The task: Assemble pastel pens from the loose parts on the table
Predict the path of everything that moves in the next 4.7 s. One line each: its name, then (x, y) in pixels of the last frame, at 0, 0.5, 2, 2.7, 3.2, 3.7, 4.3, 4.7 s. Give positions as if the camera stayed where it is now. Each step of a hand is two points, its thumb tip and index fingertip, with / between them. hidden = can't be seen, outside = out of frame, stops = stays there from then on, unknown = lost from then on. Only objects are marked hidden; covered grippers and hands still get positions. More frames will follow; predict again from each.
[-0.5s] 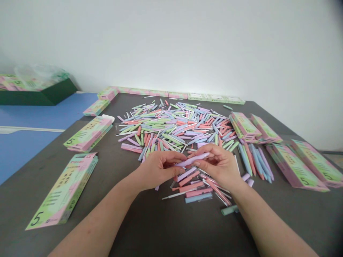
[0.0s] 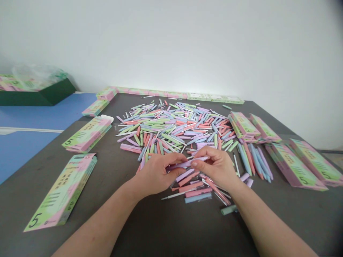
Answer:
left hand: (182, 169)/(187, 164) (184, 168)/(186, 164) (181, 167)/(185, 159) (180, 166)/(184, 159) (181, 165)/(183, 162) (180, 166)/(184, 161) (179, 166)/(183, 158) (180, 165)/(182, 161)
right hand: (190, 163)/(195, 164) (189, 160)/(192, 169) (193, 161)/(193, 164) (194, 161)/(194, 162) (194, 163)/(193, 156) (194, 157)/(199, 170) (192, 158)/(197, 171) (192, 158)/(194, 167)

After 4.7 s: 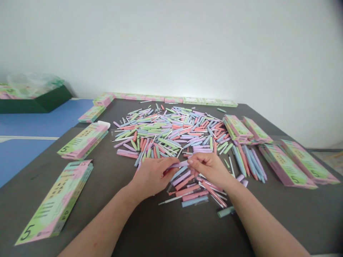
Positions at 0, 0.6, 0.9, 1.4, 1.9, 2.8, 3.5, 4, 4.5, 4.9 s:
lavender pen barrel: (183, 163) (182, 162) (183, 161) (188, 157) (193, 154) (200, 152) (208, 149) (220, 143) (200, 151) (194, 151)
left hand: (177, 168)/(179, 165) (175, 167)/(175, 165) (175, 168)/(175, 165) (175, 167)/(176, 167) (175, 166)/(176, 168) (175, 165)/(176, 167) (175, 163)/(175, 167) (171, 159)/(172, 160) (155, 145)/(155, 148) (137, 141)/(140, 143)
right hand: (188, 162)/(190, 171) (185, 160)/(187, 160) (185, 158)/(187, 159) (187, 159)/(187, 156) (198, 148)/(196, 151) (192, 154)/(189, 154) (206, 143)/(199, 144) (216, 148)/(215, 148) (202, 152)/(203, 156) (194, 154)/(192, 150)

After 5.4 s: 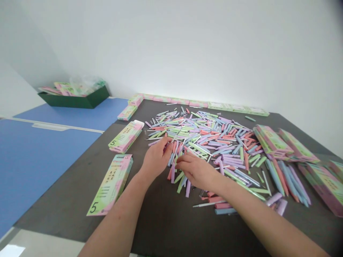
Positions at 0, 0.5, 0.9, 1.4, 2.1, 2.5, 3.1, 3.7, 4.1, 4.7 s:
lavender pen barrel: hidden hidden (192, 160) (231, 157) (237, 162) (222, 168) (216, 171) (211, 174) stops
left hand: (171, 145)/(173, 143) (165, 140)/(166, 138) (174, 147)/(177, 144) (194, 164)/(199, 161) (197, 170)/(203, 166) (201, 173)/(206, 168) (205, 177)/(207, 170) (206, 180)/(208, 173) (202, 175)/(205, 169) (203, 176)/(205, 170)
right hand: (185, 168)/(176, 170) (177, 173)/(173, 174) (196, 162)/(190, 161) (232, 158)/(229, 155) (237, 165)/(236, 160) (223, 169)/(220, 167) (216, 173)/(214, 170) (212, 173)/(214, 184) (217, 176)/(214, 170) (215, 174)/(215, 179)

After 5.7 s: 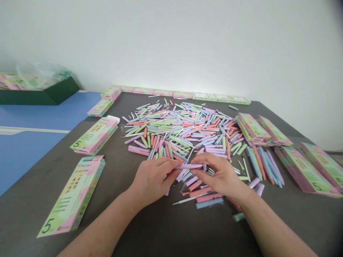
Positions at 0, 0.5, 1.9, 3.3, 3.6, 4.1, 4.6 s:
lavender pen barrel: (190, 166) (188, 168) (186, 167) (212, 159) (202, 161) (212, 154) (214, 157)
white pen refill: hidden hidden hidden hidden hidden (190, 158) (200, 158)
right hand: (193, 171)/(190, 164) (191, 169)/(194, 177) (190, 166)/(191, 174) (206, 147)/(207, 156) (189, 162)/(188, 161) (198, 152)/(198, 155) (206, 144)/(208, 152)

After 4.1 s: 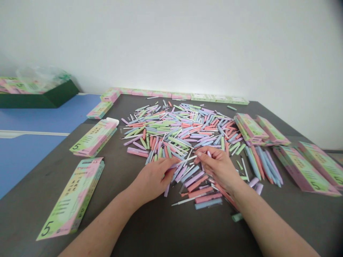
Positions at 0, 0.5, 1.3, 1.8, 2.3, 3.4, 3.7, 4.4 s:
lavender pen barrel: (210, 155) (212, 157) (209, 156) (208, 156) (214, 158) (208, 152) (198, 161) (204, 153)
white pen refill: (189, 159) (199, 159) (206, 190) (202, 177) hidden (210, 165) (209, 166) (208, 170)
translucent purple pen part: (174, 166) (173, 163) (184, 160) (189, 158) (193, 157) (193, 164) (193, 165) hidden
left hand: (173, 169)/(180, 164) (175, 167)/(180, 163) (180, 147)/(176, 147) (185, 156)/(188, 154) (186, 154)/(191, 155) (202, 161)/(199, 165) (192, 155)/(197, 161) (190, 153)/(198, 161)
right hand: (196, 153)/(196, 156) (204, 145)/(206, 152) (190, 164)/(194, 170) (197, 153)/(196, 155) (203, 155)/(202, 153) (217, 142)/(215, 149) (204, 158)/(203, 157) (213, 142)/(212, 153)

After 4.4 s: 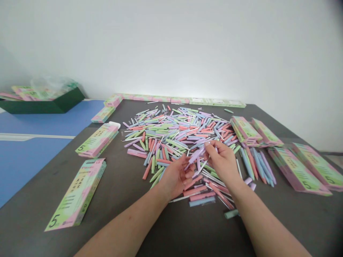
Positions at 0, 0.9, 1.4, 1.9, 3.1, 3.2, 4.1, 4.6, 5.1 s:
lavender pen barrel: (197, 153) (203, 152) (222, 143) (215, 149) hidden hidden hidden hidden hidden
white pen refill: (200, 169) (207, 162) (225, 156) (222, 161) (201, 160) (201, 161) (207, 165) (208, 166) (209, 160)
translucent purple pen part: hidden (188, 161) (192, 156) hidden hidden hidden (119, 152) stops
left hand: (185, 154)/(192, 161) (189, 157)/(193, 153) (190, 159)/(192, 155) (191, 157)/(188, 159) unknown
right hand: (205, 143)/(205, 153) (212, 141)/(211, 150) (225, 137)/(228, 146) (217, 141)/(221, 151) (203, 146)/(202, 147) (204, 146)/(202, 147) (203, 148)/(200, 148) (201, 148)/(199, 149) (198, 152)/(197, 153)

